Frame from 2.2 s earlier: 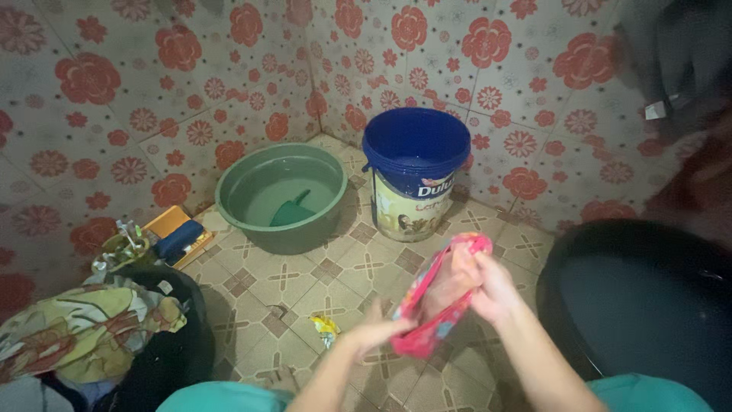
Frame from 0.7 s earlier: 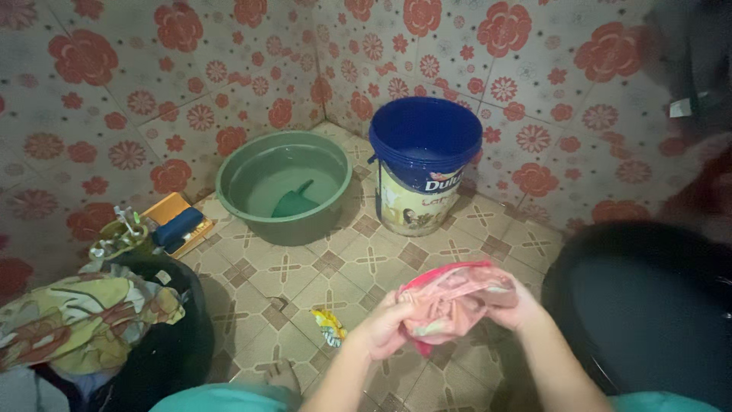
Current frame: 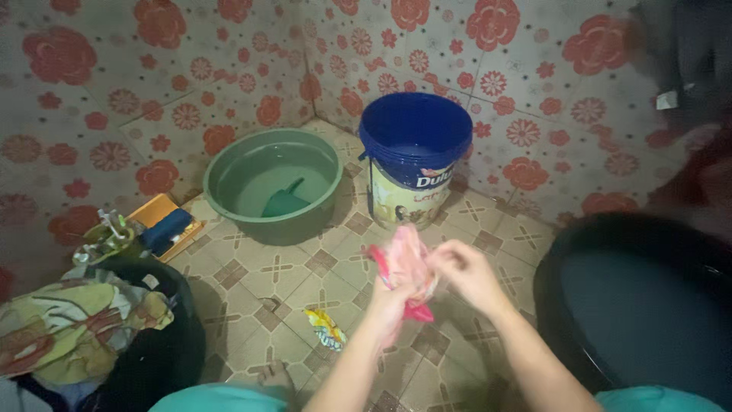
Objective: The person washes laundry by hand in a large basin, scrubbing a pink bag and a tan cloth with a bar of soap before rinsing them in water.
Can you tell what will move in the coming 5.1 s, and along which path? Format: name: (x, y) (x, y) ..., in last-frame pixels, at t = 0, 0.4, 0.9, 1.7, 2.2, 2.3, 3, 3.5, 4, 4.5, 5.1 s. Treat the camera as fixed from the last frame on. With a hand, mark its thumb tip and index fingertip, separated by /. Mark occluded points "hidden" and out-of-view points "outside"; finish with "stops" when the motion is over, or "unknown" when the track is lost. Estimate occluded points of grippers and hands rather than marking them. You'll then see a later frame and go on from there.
pink patterned fabric pouch: (405, 269) (399, 268) (421, 270) (423, 304) (430, 275) (422, 279) (420, 309) (417, 312) (422, 322) (423, 319) (430, 320)
small dark scrub brush: hidden hidden hidden hidden hidden (492, 297) (466, 292) (419, 309) (435, 289) (436, 330) (453, 275)
left hand: (417, 288)/(411, 258) (392, 269)/(390, 254) (415, 297)/(408, 276) (432, 315)/(434, 275) (409, 279)/(414, 276) (402, 286)/(405, 282) (415, 352)/(417, 327) (414, 364)/(425, 347) (415, 368)/(430, 348) stops
right hand: (440, 263)/(439, 254) (435, 269)/(431, 257) (452, 265)/(448, 268) (453, 267)/(447, 270) (449, 278)/(455, 273) (445, 293)/(454, 287) (469, 301)/(467, 281) (414, 303)/(406, 290) (431, 309)/(420, 294) (431, 306)/(440, 300) (445, 286)/(443, 276)

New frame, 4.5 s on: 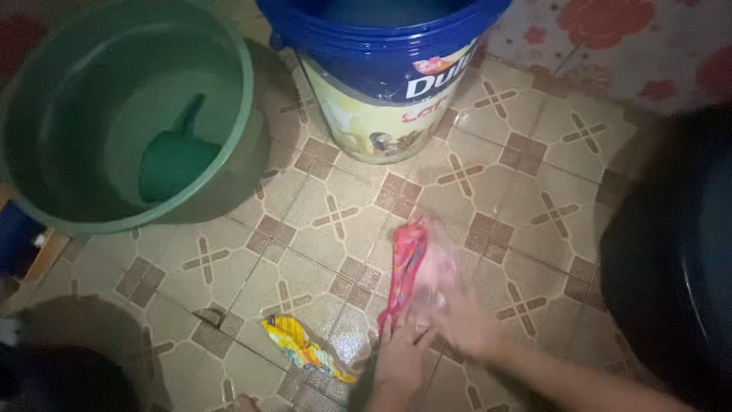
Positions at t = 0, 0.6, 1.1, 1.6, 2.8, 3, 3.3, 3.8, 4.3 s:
pink patterned fabric pouch: (419, 270) (428, 273) (423, 273) (401, 272) (390, 277) (401, 260) (402, 259) (399, 268) (442, 241)
small dark scrub brush: (439, 301) (460, 204) (494, 225) (466, 213) (396, 203) (377, 253) (368, 286) (517, 189) (517, 189)
left hand: (415, 346)/(436, 324) (419, 352)/(437, 321) (437, 336)/(440, 316) (379, 331)/(357, 308) (396, 337)/(383, 305) (391, 332)/(382, 304) (394, 349)/(393, 312) (378, 292)/(365, 273) (434, 338)/(392, 264)
right hand: (430, 278)/(443, 258) (451, 234)/(446, 214) (483, 240)/(482, 210) (476, 232)/(473, 201) (388, 227)/(376, 201) (389, 213)/(384, 192) (381, 202)/(392, 201) (420, 246)/(427, 207) (458, 216)/(438, 210)

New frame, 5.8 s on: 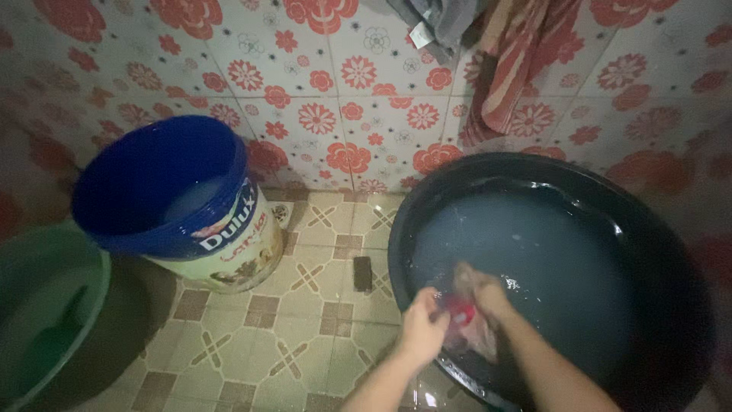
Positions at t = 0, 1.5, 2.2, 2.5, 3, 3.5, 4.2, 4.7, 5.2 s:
pink patterned fabric pouch: (465, 315) (333, 328) (440, 293) (476, 281) (470, 327) (476, 294) (486, 350) (485, 289) (473, 308)
left hand: (443, 312)/(438, 293) (307, 309)/(285, 290) (459, 336)/(452, 316) (450, 267)/(448, 265) (447, 311)/(452, 301) (467, 276)/(436, 249) (479, 321)/(464, 310) (476, 273)/(466, 258) (456, 290)/(453, 303)
right hand: (460, 272)/(456, 275) (368, 300)/(363, 269) (463, 336)/(463, 320) (485, 294)/(481, 287) (488, 322)/(488, 322) (498, 296)/(502, 289) (486, 351)/(480, 325) (495, 280)/(498, 268) (501, 305)/(498, 293)

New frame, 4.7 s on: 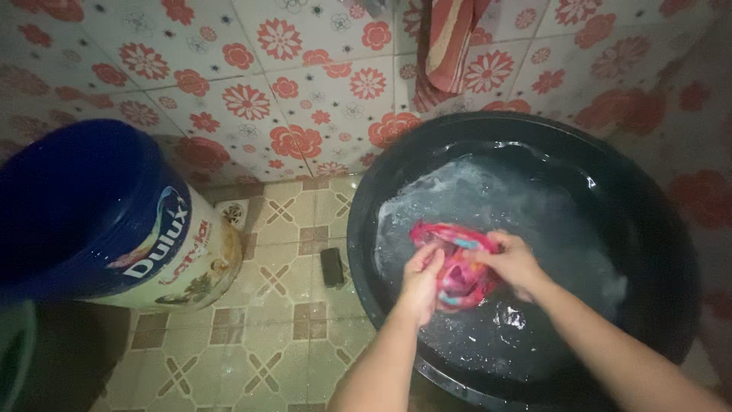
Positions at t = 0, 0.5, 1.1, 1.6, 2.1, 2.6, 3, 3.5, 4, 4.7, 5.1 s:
pink patterned fabric pouch: (456, 267) (449, 286) (460, 275) (465, 273) (455, 296) (491, 273) (453, 291) (491, 305) (461, 255) (494, 246) (448, 288)
left hand: (444, 252)/(433, 235) (427, 271)/(428, 284) (424, 266)/(417, 253) (441, 251)/(468, 261) (429, 292)/(429, 289) (451, 263)/(457, 262) (455, 319)/(442, 311) (475, 286)/(476, 296) (438, 243)/(482, 262) (511, 258)/(497, 256) (391, 288)/(360, 241)
right hand: (466, 256)/(468, 241) (478, 279)/(473, 265) (484, 238)/(474, 237) (480, 242)/(471, 238) (480, 294)/(472, 281) (521, 229)/(511, 231) (471, 315)/(469, 290) (493, 270)/(491, 279) (451, 221)/(447, 221) (465, 193)/(456, 201) (411, 218)/(414, 201)

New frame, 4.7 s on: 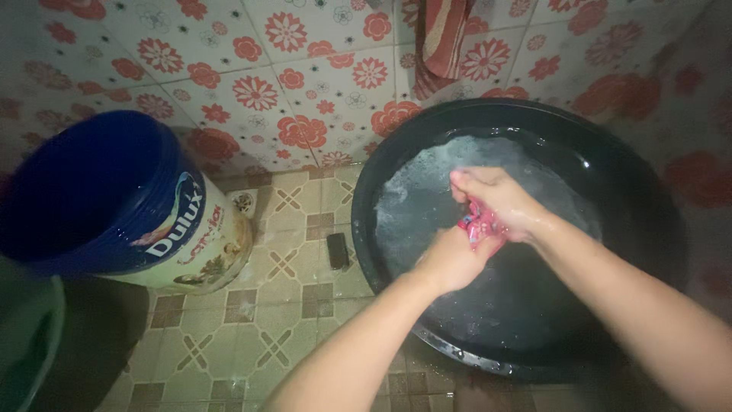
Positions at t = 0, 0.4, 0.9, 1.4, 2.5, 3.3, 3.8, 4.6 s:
pink patterned fabric pouch: (478, 222) (437, 261) stops
coral zippered pouch: hidden hidden hidden outside outside (264, 315) (480, 252) (389, 206)
left hand: (498, 236)/(486, 237) (388, 271)/(359, 228) outside outside outside (234, 303)/(237, 297) (422, 294)/(406, 268) (386, 232)/(369, 227)
right hand: (456, 179)/(448, 188) (407, 206)/(410, 190) outside outside outside (299, 296)/(279, 273) (464, 270)/(447, 244) (418, 194)/(412, 189)

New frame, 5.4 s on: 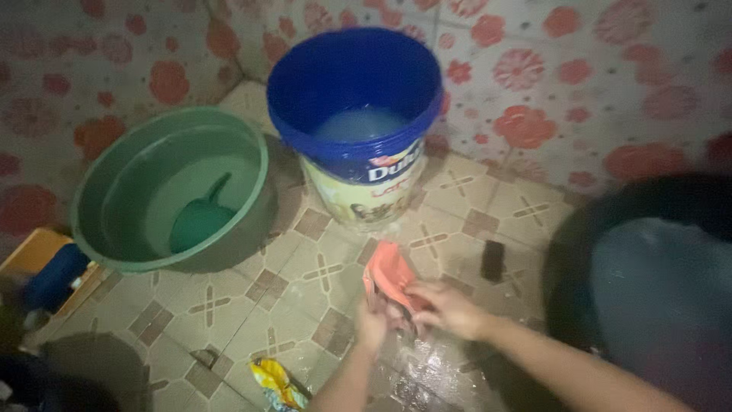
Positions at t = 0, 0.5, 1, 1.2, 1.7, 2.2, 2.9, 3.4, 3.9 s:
coral zippered pouch: (395, 282) (368, 306) (368, 306) (368, 306) (368, 306) (368, 306) (401, 322) (404, 323) (413, 307)
small dark scrub brush: (492, 260) (466, 265) (364, 347) (369, 340) (376, 324) (381, 332) (420, 305) (423, 303) (396, 324)
yellow soap sachet: (278, 386) (278, 386) (300, 378) (329, 348) (356, 347) (349, 326) (287, 332) stops
left hand: (389, 307)/(390, 297) (318, 361)/(301, 350) (296, 386)/(318, 368) (329, 360)/(327, 345) (361, 324)/(373, 333) (348, 323)/(344, 324) (387, 363)/(391, 351) (390, 380)/(397, 350) (394, 380)/(398, 351)
right hand: (418, 298)/(413, 280) (461, 269)/(471, 258) (370, 344)/(362, 313) (375, 342)/(366, 310) (360, 326)/(367, 295) (370, 319)/(372, 304) (420, 313)/(417, 290) (406, 330)/(393, 309) (406, 332)/(398, 306)

